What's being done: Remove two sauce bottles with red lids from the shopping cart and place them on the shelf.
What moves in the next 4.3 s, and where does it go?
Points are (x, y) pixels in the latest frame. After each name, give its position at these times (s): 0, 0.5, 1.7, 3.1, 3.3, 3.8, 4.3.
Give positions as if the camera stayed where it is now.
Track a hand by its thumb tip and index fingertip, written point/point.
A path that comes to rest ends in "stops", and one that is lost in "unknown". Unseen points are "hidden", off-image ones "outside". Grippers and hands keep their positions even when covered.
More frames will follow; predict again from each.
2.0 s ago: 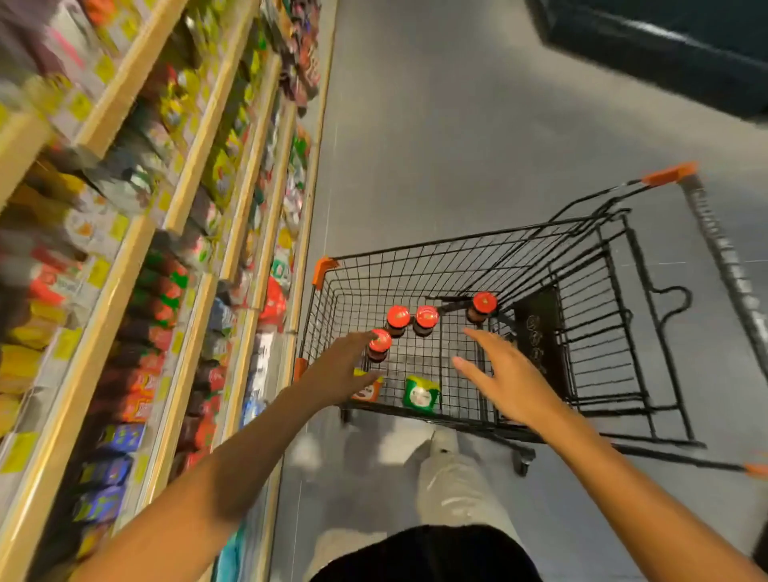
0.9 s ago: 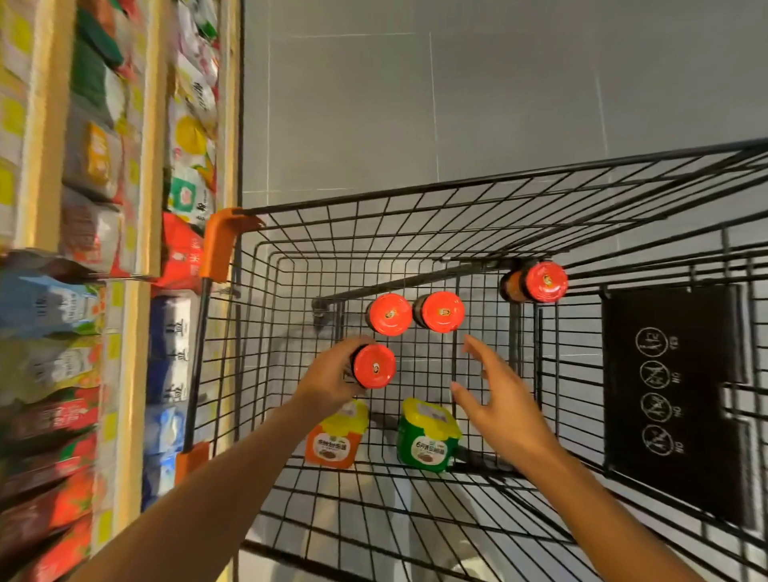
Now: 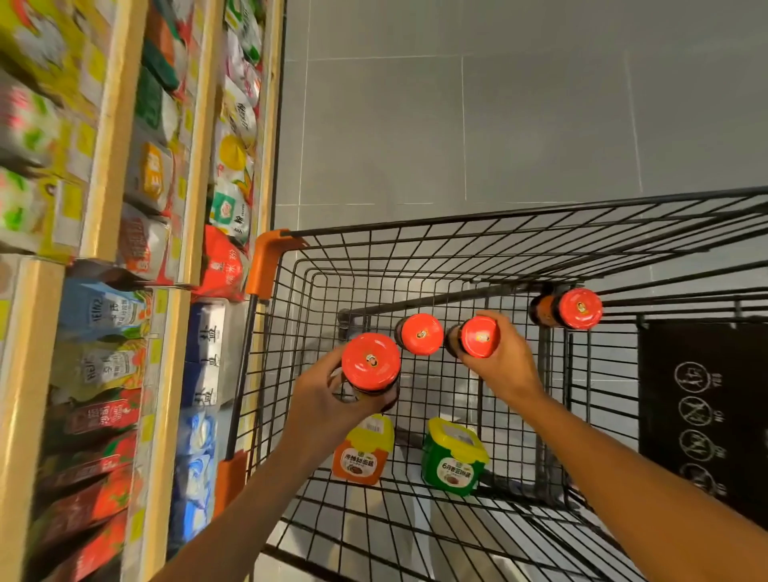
red-lidded sauce jar with red label: (371, 367) (432, 311) hidden hidden hidden hidden hidden
red-lidded sauce jar with orange label: (474, 337) outside hidden hidden hidden hidden hidden
left hand: (396, 402)/(371, 345) (550, 436)/(417, 214) unknown
right hand: (453, 354)/(476, 319) outside unknown

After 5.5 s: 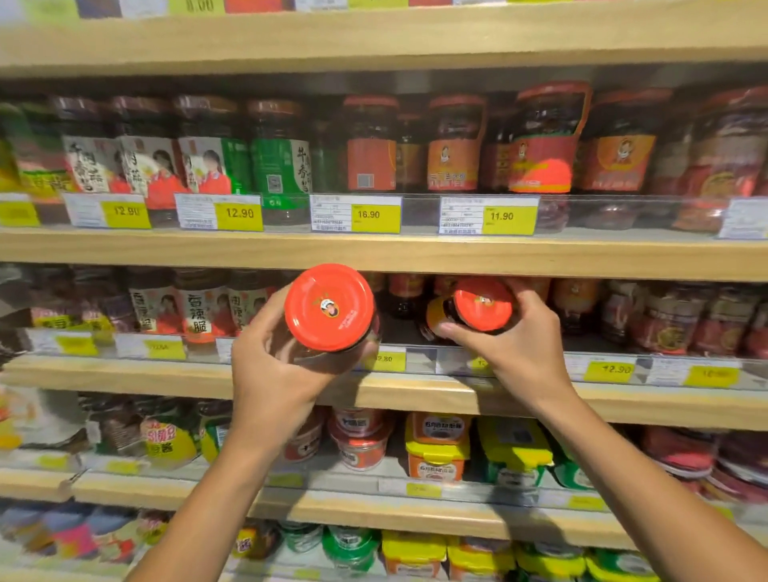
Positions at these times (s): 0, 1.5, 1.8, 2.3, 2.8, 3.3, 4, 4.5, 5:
red-lidded sauce jar with red label: (332, 314) (349, 302) (359, 313) (382, 304) (373, 310) (373, 310) hidden hidden hidden
red-lidded sauce jar with orange label: (472, 308) (444, 303) (444, 305) (443, 303) (438, 303) (433, 305) hidden hidden hidden
left hand: (371, 357)/(331, 292) (378, 330)/(337, 276) (387, 337)/(347, 293) (408, 292)/(361, 323) (373, 341)/(330, 287) (476, 426)/(486, 381) outside unknown
right hand: (440, 329)/(475, 294) (434, 290)/(459, 278) (438, 304)/(464, 292) (426, 303)/(451, 279) (438, 324)/(450, 289) (549, 412)/(558, 358) outside unknown

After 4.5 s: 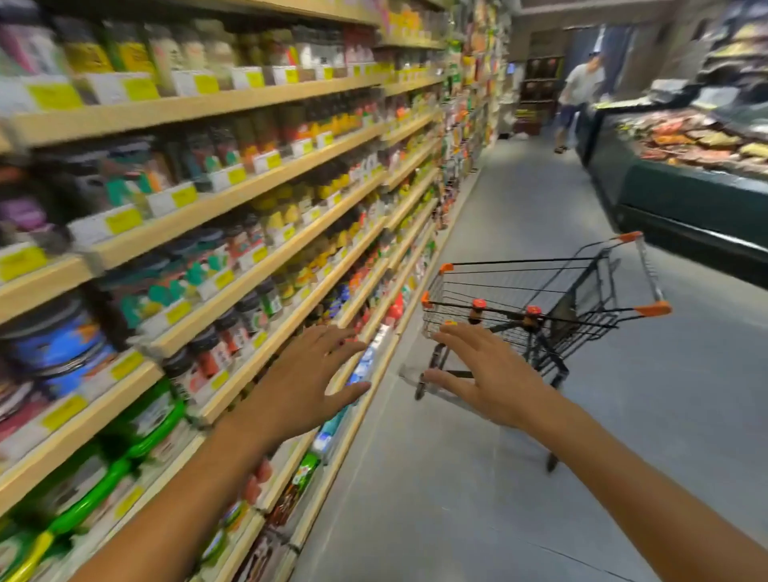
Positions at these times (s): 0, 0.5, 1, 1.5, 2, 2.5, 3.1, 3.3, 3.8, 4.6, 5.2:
red-lidded sauce jar with red label: (478, 311) (478, 311) (478, 311) (478, 311) (478, 311) (478, 311) (478, 311) (478, 311) (478, 311) (482, 286) (479, 219)
red-lidded sauce jar with orange label: (533, 318) (533, 318) (533, 318) (533, 318) (533, 318) (533, 318) (534, 318) (535, 325) (527, 320) (520, 296) (521, 225)
left hand: (370, 383)/(361, 353) (451, 293)/(455, 277) (464, 267)/(467, 260) (504, 237)/(500, 240) (505, 256)/(507, 253) (485, 276)/(484, 270) (482, 299)/(480, 292) (481, 303)/(478, 295) (478, 311)/(474, 299) (491, 284)/(485, 285) (487, 219)/(480, 213)
right hand: (430, 371)/(433, 335) (494, 298)/(507, 281) (505, 274)/(519, 262) (535, 247)/(544, 241) (540, 253)/(547, 254) (532, 275)/(542, 275) (527, 312)/(543, 306) (526, 319)/(538, 312) (518, 311)/(528, 308) (511, 283)/(522, 284) (514, 214)/(526, 207)

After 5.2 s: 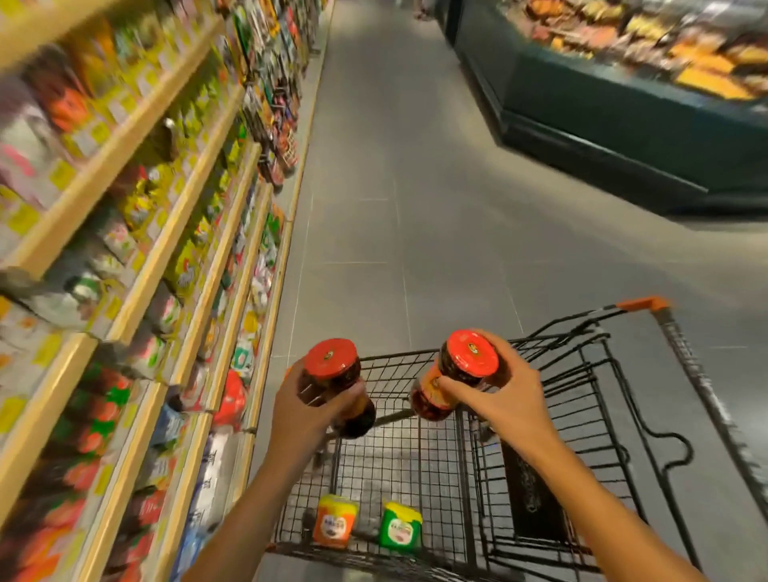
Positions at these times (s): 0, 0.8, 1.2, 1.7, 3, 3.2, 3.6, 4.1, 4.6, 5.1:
red-lidded sauce jar with red label: (338, 383) outside hidden hidden hidden hidden hidden hidden hidden hidden
red-lidded sauce jar with orange label: (454, 373) outside hidden hidden hidden hidden hidden hidden hidden hidden
left hand: (361, 396)/(335, 360) outside unknown
right hand: (442, 390)/(465, 338) outside unknown

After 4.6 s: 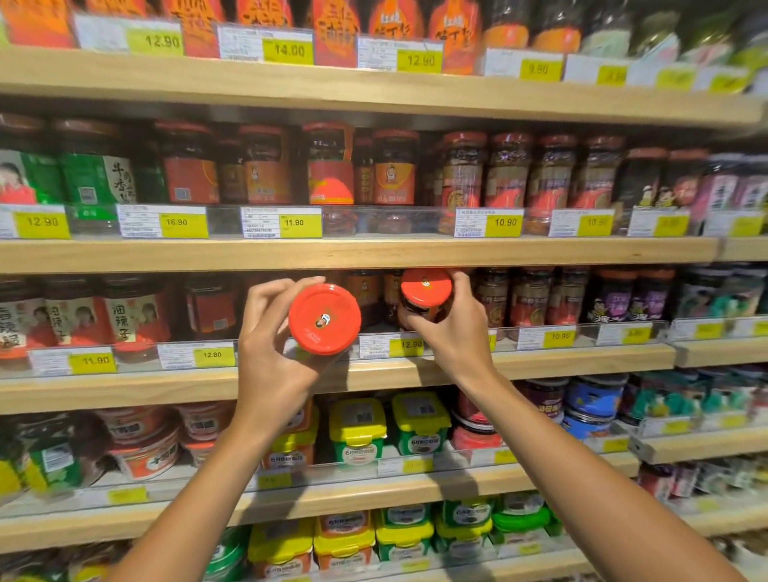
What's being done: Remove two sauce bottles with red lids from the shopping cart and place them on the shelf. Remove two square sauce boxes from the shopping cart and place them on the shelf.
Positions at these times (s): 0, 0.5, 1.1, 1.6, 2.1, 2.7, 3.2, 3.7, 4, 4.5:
red-lidded sauce jar with red label: (323, 320) (309, 339) (311, 345) (345, 303) (352, 300) (350, 301) (350, 301) (350, 301) hidden hidden
red-lidded sauce jar with orange label: (422, 298) (401, 300) (408, 299) (408, 299) (408, 299) (408, 299) (408, 299) (408, 299) hidden hidden
left hand: (350, 342)/(317, 283) (341, 363)/(307, 298) (340, 371)/(312, 307) (372, 323)/(335, 278) (374, 305)/(324, 287) (337, 353)/(329, 320) (316, 411)/(318, 383) (607, 462)/(601, 429) outside outside
right hand: (400, 313)/(436, 281) (385, 285)/(428, 311) (443, 373)/(444, 319) (465, 417)/(457, 349) (448, 414)/(440, 348) (449, 413)/(445, 362) (475, 427)/(470, 372) outside/(762, 456) outside outside

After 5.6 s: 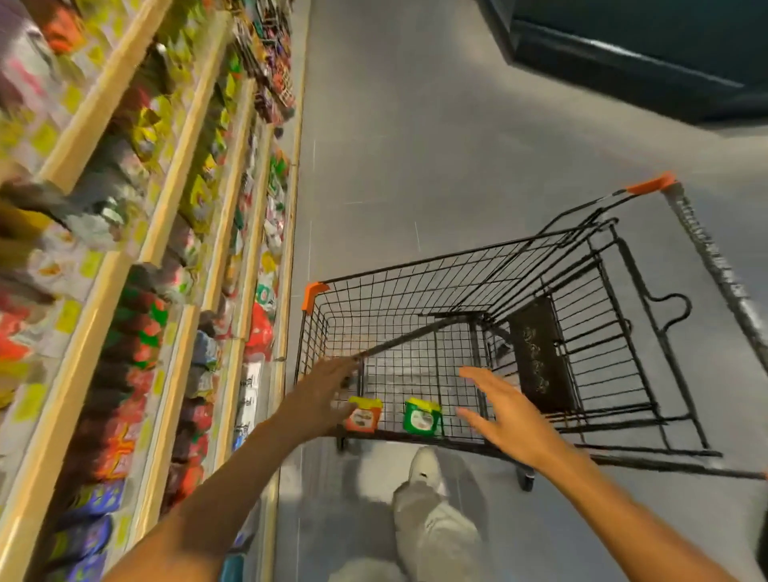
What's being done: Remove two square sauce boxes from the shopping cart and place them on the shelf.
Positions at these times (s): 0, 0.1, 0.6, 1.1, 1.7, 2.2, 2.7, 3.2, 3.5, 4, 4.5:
orange sauce box with yellow lid: (362, 415) (362, 415) (362, 415) (362, 415) (366, 415) (359, 365) (291, 212) (182, 134) outside hidden hidden
green sauce box with yellow lid: (421, 418) (421, 418) (421, 418) (421, 418) (420, 416) (418, 374) (408, 205) (379, 113) (261, 161) hidden hidden
left hand: (356, 405)/(358, 364) (360, 399)/(358, 363) (361, 417)/(366, 369) (360, 432)/(370, 391) (358, 431)/(369, 398) (369, 377)/(359, 349) (289, 259)/(284, 172) (203, 211)/(141, 62) (66, 367)/outside unknown
right hand: (460, 413)/(459, 371) (450, 404)/(449, 364) (429, 418)/(434, 378) (424, 440)/(421, 394) (425, 433)/(418, 396) (417, 395)/(417, 353) (406, 254)/(418, 165) (390, 184)/(381, 48) (307, 243)/(230, 80) unknown

